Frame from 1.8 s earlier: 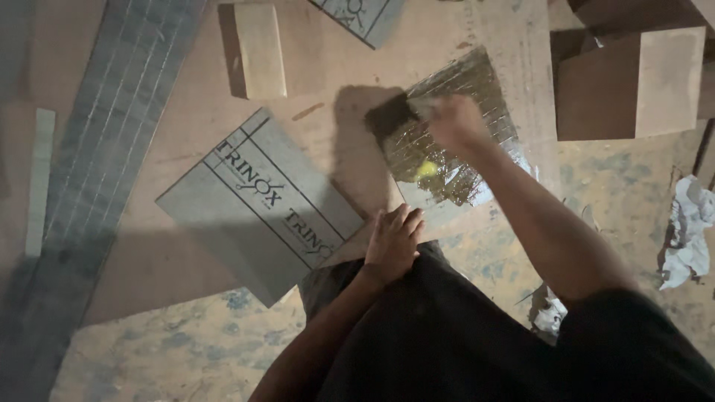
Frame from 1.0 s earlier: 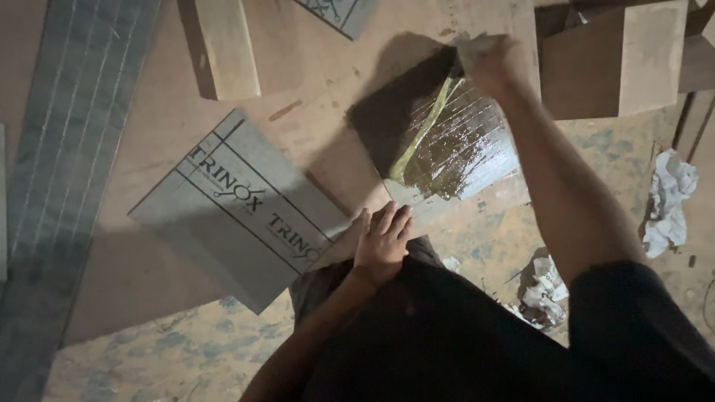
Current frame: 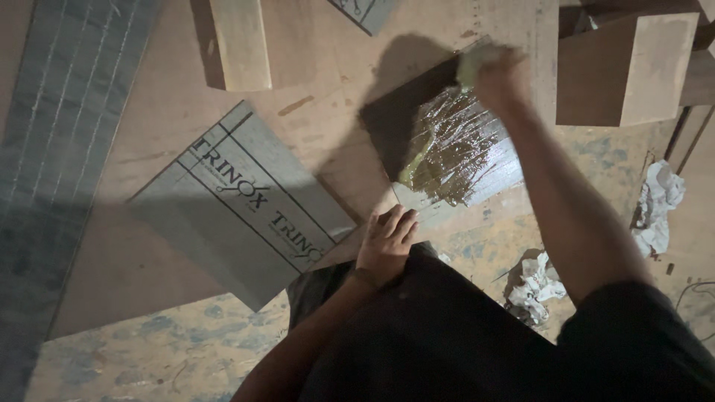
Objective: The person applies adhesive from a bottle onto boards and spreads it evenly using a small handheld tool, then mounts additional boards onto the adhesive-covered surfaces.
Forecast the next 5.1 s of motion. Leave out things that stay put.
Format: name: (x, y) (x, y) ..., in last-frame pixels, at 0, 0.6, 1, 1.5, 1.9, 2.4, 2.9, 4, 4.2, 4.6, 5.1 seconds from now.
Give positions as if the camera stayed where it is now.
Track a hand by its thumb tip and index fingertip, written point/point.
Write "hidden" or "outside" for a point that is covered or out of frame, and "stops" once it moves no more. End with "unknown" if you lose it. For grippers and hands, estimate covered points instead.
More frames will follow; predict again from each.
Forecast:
small flat metal spreader: (475, 64) (503, 26) (453, 88) (501, 41) (486, 46) (391, 115) (496, 76) (399, 179) (424, 198) (487, 88) (436, 203)
right hand: (479, 67)/(484, 65) (504, 33)/(503, 38) (457, 108)/(447, 90) (494, 50)/(488, 55) (493, 45)/(490, 43) (410, 111)/(406, 99) (497, 85)/(499, 75) (405, 172)/(404, 163) (436, 201)/(431, 193) (492, 89)/(496, 84) (454, 218)/(447, 196)

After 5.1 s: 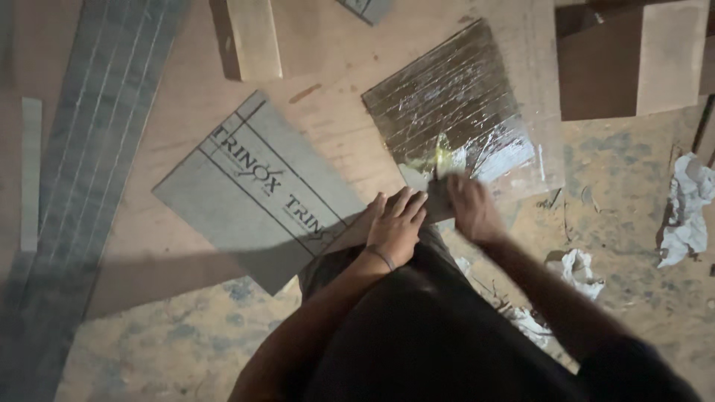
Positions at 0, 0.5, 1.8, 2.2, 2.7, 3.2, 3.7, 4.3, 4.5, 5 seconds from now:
small flat metal spreader: (442, 184) (500, 83) (446, 118) (439, 198) (478, 168) (461, 173) (497, 191) (441, 205) (454, 205) (480, 189)
left hand: (413, 237)/(423, 211) (421, 241)/(424, 207) (413, 232)/(424, 206) (409, 231)/(426, 202) (410, 236)/(424, 211) (422, 231)/(420, 211) (426, 247)/(423, 214) (408, 247)/(401, 239) (372, 264)/(368, 251) (344, 270)/(342, 255)
right hand: (461, 198)/(453, 176) (485, 103)/(493, 98) (460, 120)/(455, 115) (462, 195)/(445, 188) (481, 170)/(469, 161) (485, 187)/(465, 179) (514, 205)/(507, 194) (449, 222)/(446, 209) (462, 217)/(458, 204) (481, 196)/(477, 190)

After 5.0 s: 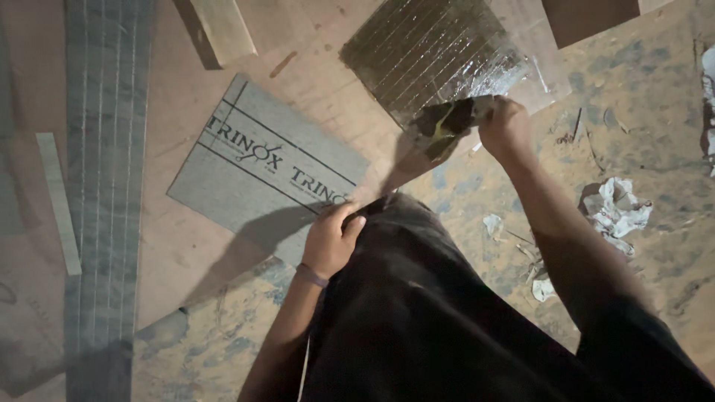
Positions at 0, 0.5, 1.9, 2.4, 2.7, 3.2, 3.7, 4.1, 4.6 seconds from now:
small flat metal spreader: (480, 109) (431, 133) (369, 185) (451, 92) (441, 148) (423, 115) (435, 143) (402, 137) (381, 182)
left hand: (361, 218)/(356, 205) (328, 228)/(322, 216) (293, 262)/(280, 249) (383, 237)/(371, 221) (375, 243)/(363, 228) (362, 255)/(350, 244) (364, 251)/(351, 241) (346, 257)/(334, 246) (369, 264)/(364, 253)
right hand: (483, 116)/(479, 112) (446, 127)/(443, 121) (400, 187)/(387, 173) (461, 92)/(465, 88) (459, 133)/(442, 127) (449, 117)/(425, 116) (453, 138)/(430, 139) (413, 137)/(399, 141) (414, 197)/(396, 186)

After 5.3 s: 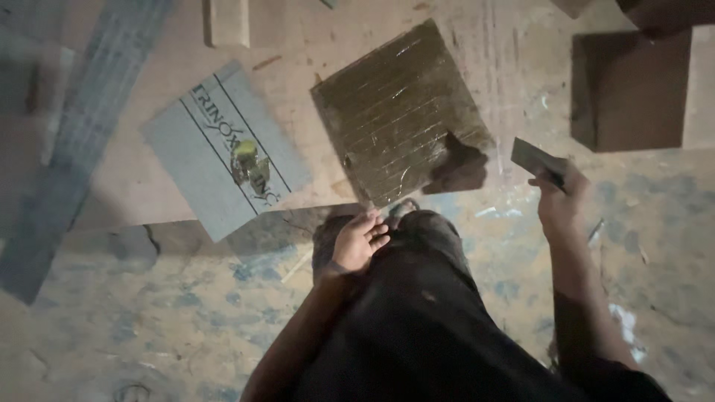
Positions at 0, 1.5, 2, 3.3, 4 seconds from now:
small flat metal spreader: (536, 162) (386, 147) (405, 108) (397, 127) (479, 113)
grey square board with thin scored lines: (402, 114) (416, 64) stops
left hand: (369, 215)/(376, 210) (292, 256)/(290, 254) (285, 327)/(285, 319) (302, 335)/(303, 324) (310, 293)/(311, 276)
right hand: (538, 167)/(539, 158) (404, 145)/(397, 139) (421, 103)/(423, 99) (419, 127)/(396, 121) (462, 127)/(465, 113)

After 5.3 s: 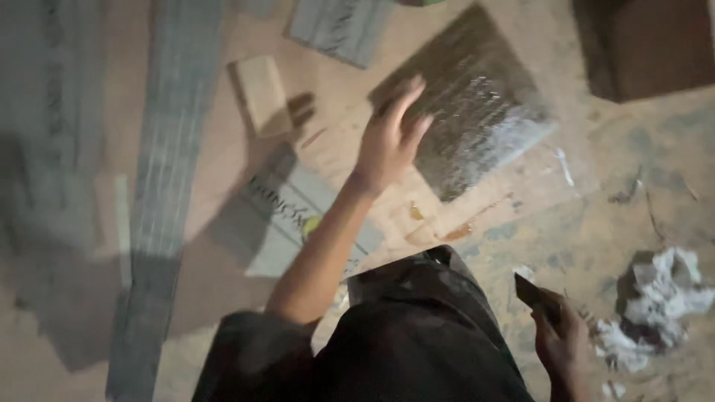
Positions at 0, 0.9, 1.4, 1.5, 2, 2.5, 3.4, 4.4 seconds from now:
small flat metal spreader: (535, 295) (286, 202) (329, 226) (311, 214) (284, 209) (296, 180) (304, 185) (266, 167)
grey square board printed TRINOX: (293, 218) (293, 224) (289, 220) (288, 218) (286, 228) (292, 230) (284, 230) (290, 229)
left hand: (414, 126)/(407, 94) (273, 260)/(254, 227) (290, 259)/(259, 236) (296, 254)/(260, 236) (298, 257)/(260, 236) stops
right hand: (536, 306)/(538, 289) (299, 200)/(288, 209) (332, 214)/(329, 219) (318, 204)/(311, 216) (300, 199)/(296, 205) (291, 167)/(290, 177) (319, 171)/(310, 187) (283, 153)/(277, 166)

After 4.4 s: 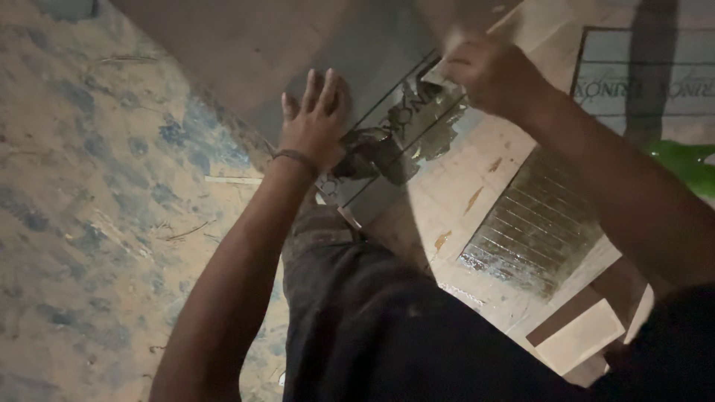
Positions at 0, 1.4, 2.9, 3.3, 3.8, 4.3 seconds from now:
small flat metal spreader: (446, 61) (417, 140) (446, 118) (473, 111) (373, 226) (420, 176)
grey square board printed TRINOX: (363, 116) (357, 116) (358, 115) (369, 107) (380, 114) (382, 111)
right hand: (473, 80)/(454, 77) (436, 140)/(416, 135) (458, 146)/(447, 143) (479, 133)/(475, 122) (387, 224)/(383, 214) (440, 183)/(446, 184)

